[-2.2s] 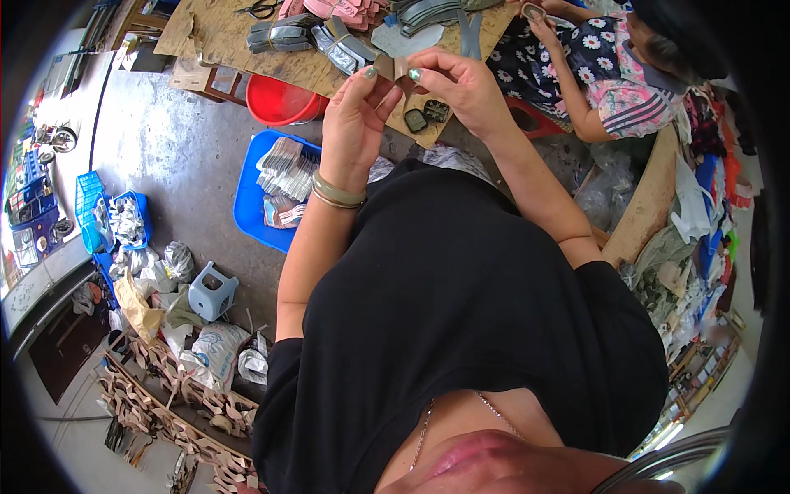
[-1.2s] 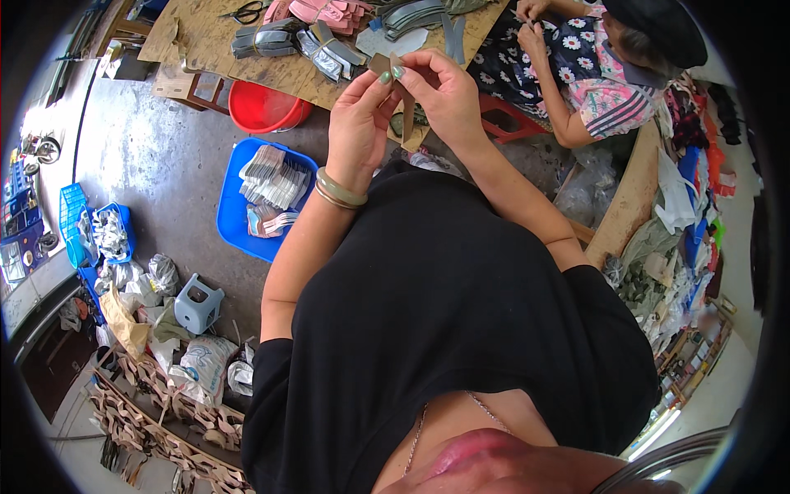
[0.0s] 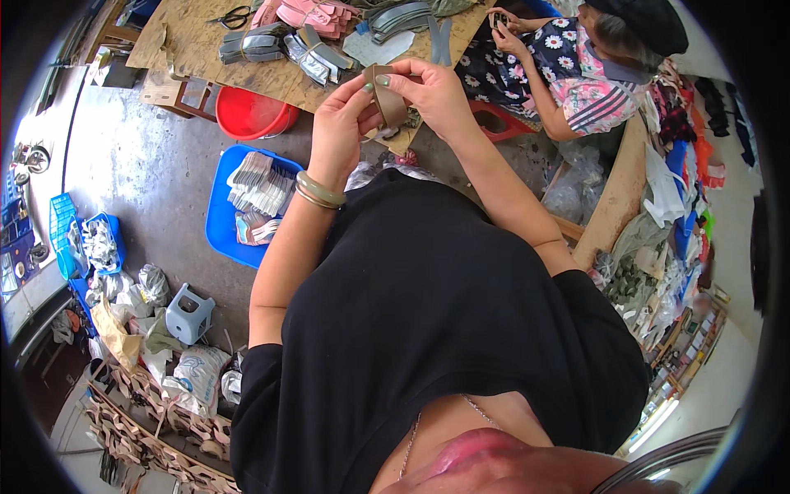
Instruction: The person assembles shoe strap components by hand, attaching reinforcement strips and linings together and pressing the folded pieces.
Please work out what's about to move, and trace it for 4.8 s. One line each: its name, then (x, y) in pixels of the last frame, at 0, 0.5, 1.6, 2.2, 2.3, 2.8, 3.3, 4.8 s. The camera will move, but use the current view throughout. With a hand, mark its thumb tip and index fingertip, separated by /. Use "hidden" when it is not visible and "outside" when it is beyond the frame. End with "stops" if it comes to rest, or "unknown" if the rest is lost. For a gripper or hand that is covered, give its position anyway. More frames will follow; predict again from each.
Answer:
tan curved strip: (385, 99) (404, 96) (392, 108) (402, 110) (419, 100) (422, 70) (404, 52) (406, 44)
tan curved strip: (391, 105) (398, 107) (384, 118) (401, 125) (418, 119) (424, 77) (421, 57) hidden
left hand: (364, 89)/(372, 77) (376, 88)/(385, 77) (352, 103)/(354, 95) (356, 109)/(364, 103) (355, 111)/(363, 104) (346, 153)/(350, 146) unknown
right hand: (385, 81)/(381, 75) (397, 77)/(395, 73) (395, 135)/(390, 134) (412, 140)/(405, 140) (425, 129)/(411, 126) (432, 84)/(429, 83) (424, 62)/(419, 55) (391, 31)/(391, 25)

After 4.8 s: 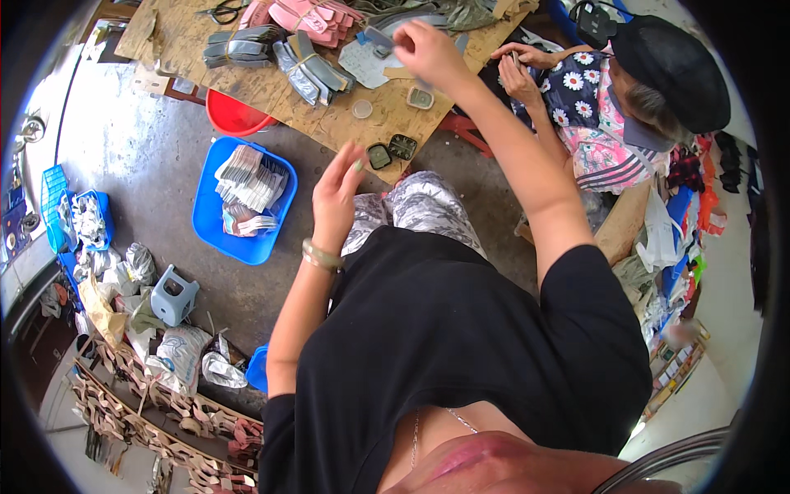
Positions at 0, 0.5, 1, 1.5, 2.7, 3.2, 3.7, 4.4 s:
black and gray strip: (380, 41) (387, 137) (376, 155) (379, 150) (389, 134) (389, 141) (430, 72) (400, 59)
gray and black strip: (378, 40) (384, 147) (368, 173) (373, 170) (367, 210) (365, 192) (300, 169) (353, 140)
tan lining strip: hidden (386, 132) (377, 150) (380, 148) (380, 139) (342, 122) (295, 152) (353, 125)
tan lining strip: hidden hidden hidden hidden hidden (342, 122) (295, 152) (353, 125)
left hand: (358, 168)/(352, 147) (399, 174)/(388, 125) (391, 194)/(386, 141) (387, 191)/(377, 134) (377, 161)/(385, 122) (338, 138)/(352, 118) (287, 143)/(297, 127) (344, 148)/(361, 134)
right hand: (399, 50)/(400, 41) (382, 147)/(390, 131) (386, 162)/(383, 151) (386, 167)/(383, 145) (392, 144)/(388, 138) (404, 147)/(403, 143) (432, 76)/(434, 77) (349, 144)/(357, 145)

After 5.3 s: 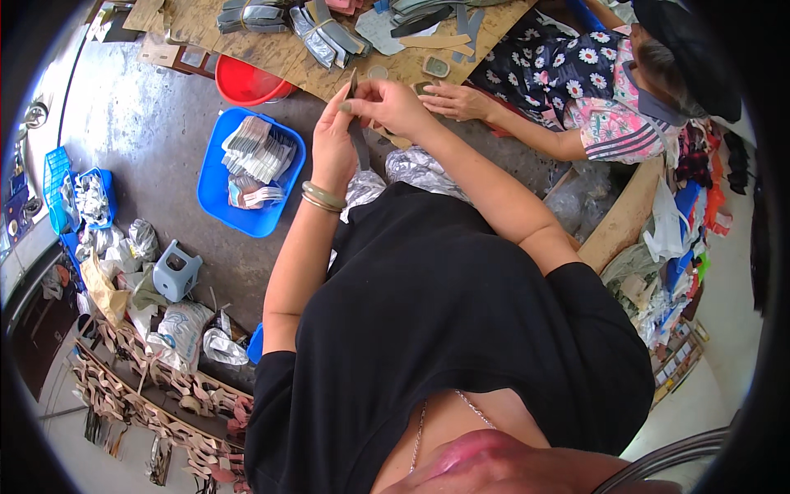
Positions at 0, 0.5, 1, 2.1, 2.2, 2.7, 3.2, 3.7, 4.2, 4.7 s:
gray and black strip: (357, 127) (428, 32) (435, 29) stops
tan lining strip: (352, 89) (311, 107) (343, 113) (335, 103) (333, 104) (334, 105) (336, 110) (338, 117) (330, 125) (330, 129)
tan lining strip: (352, 89) (311, 107) (343, 113) (336, 103) (334, 104) (335, 105) (337, 109) (340, 117) (330, 125) (330, 129)
left hand: (343, 101)/(353, 85) (307, 107)/(308, 93) (299, 118)/(328, 86) (330, 123)/(336, 98) (329, 125)/(334, 100) (331, 127)/(336, 102) (329, 122)/(337, 98) (326, 111)/(334, 88) (317, 112)/(317, 84) (308, 114)/(305, 94)
right hand: (349, 103)/(354, 105) (447, 19)/(450, 23) (393, 57)/(393, 50) (346, 115)/(339, 112) (344, 114)/(340, 110) (341, 119)/(340, 116) (343, 107)/(342, 107) (345, 102)/(339, 104) (354, 100)/(340, 97) (354, 107)/(341, 96)

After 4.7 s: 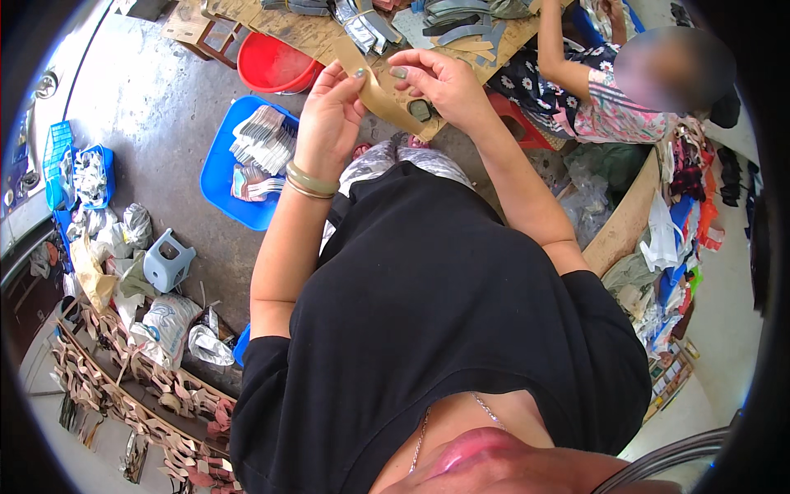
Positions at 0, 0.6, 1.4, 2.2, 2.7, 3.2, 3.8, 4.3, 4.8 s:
tan lining strip: (374, 93) (438, 49) (431, 59) (430, 57) (430, 55) (416, 71) (402, 76) (394, 80) (383, 72)
tan lining strip: (374, 93) (438, 49) (431, 59) (430, 57) (430, 55) (418, 73) (404, 76) (395, 80) (384, 72)
left hand: (356, 75)/(354, 58) (401, 109)/(397, 101) (381, 130)/(380, 125) (378, 131)/(379, 125) (376, 130)/(377, 124) (402, 75)/(402, 64) (392, 89)/(395, 76) (381, 99)/(387, 82) (371, 92)/(376, 76)
right hand: (402, 73)/(389, 64) (434, 55)/(429, 61) (418, 71)/(423, 70) (422, 69)/(423, 70) (422, 66)/(427, 68) (426, 77)/(415, 80) (413, 88)/(414, 79) (405, 93)/(404, 85) (395, 82)/(393, 74)

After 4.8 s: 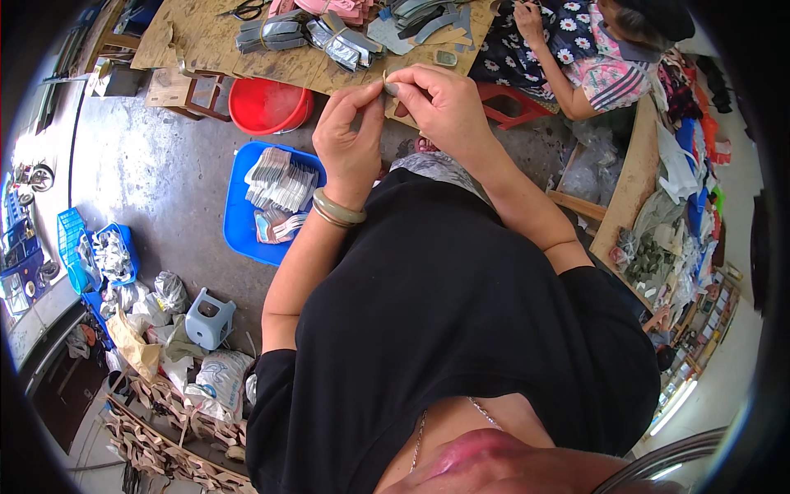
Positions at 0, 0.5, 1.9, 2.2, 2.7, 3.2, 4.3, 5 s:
tan lining strip: (384, 80) (379, 81) (379, 104) (388, 106) (393, 104) (390, 93) (379, 78) (369, 89)
tan lining strip: (385, 80) (380, 81) (381, 104) (391, 109) (395, 107) (394, 93) (381, 78) (372, 89)
left hand: (378, 101)/(379, 86) (372, 103)/(373, 86) (370, 101)/(373, 96) (377, 103)/(376, 95) (387, 98)/(383, 91) (380, 92)/(376, 90) (368, 82)/(368, 76) (359, 96)/(360, 86)
right hand: (398, 86)/(394, 80) (393, 86)/(388, 81) (394, 100)/(393, 93) (398, 97)/(396, 96) (404, 98)/(409, 97) (398, 88)/(398, 81) (390, 77)/(394, 72) (384, 93)/(386, 87)

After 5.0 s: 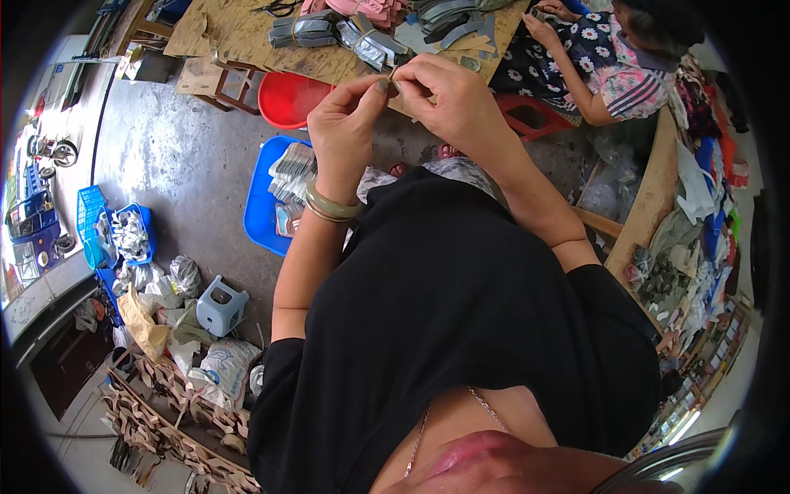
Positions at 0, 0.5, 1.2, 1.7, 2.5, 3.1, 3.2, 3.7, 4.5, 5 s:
tan lining strip: (390, 82) (398, 86) (399, 83) (388, 68) (324, 51) (572, 104) (579, 110) (583, 114) (529, 94) (454, 16)
tan lining strip: (393, 82) (401, 86) (407, 81) (402, 67) (529, 92) (574, 128) (579, 132) (586, 123) (540, 112) (458, 15)
left hand: (380, 88)/(382, 79) (392, 95)/(392, 86) (383, 87)/(391, 81) (377, 77)/(384, 66) (289, 64)/(290, 54) (566, 105)/(566, 98) (574, 112)/(573, 105) (585, 122)/(578, 117) (432, 102)/(437, 99) (410, 206)/(418, 206)
right hand: (403, 86)/(405, 80) (409, 88)/(412, 85) (417, 89)/(417, 83) (411, 68)/(407, 64) (569, 75)/(572, 72) (586, 105)/(591, 106) (587, 109)/(593, 108) (581, 112)/(588, 101) (537, 106)/(523, 103) (481, 36)/(468, 23)

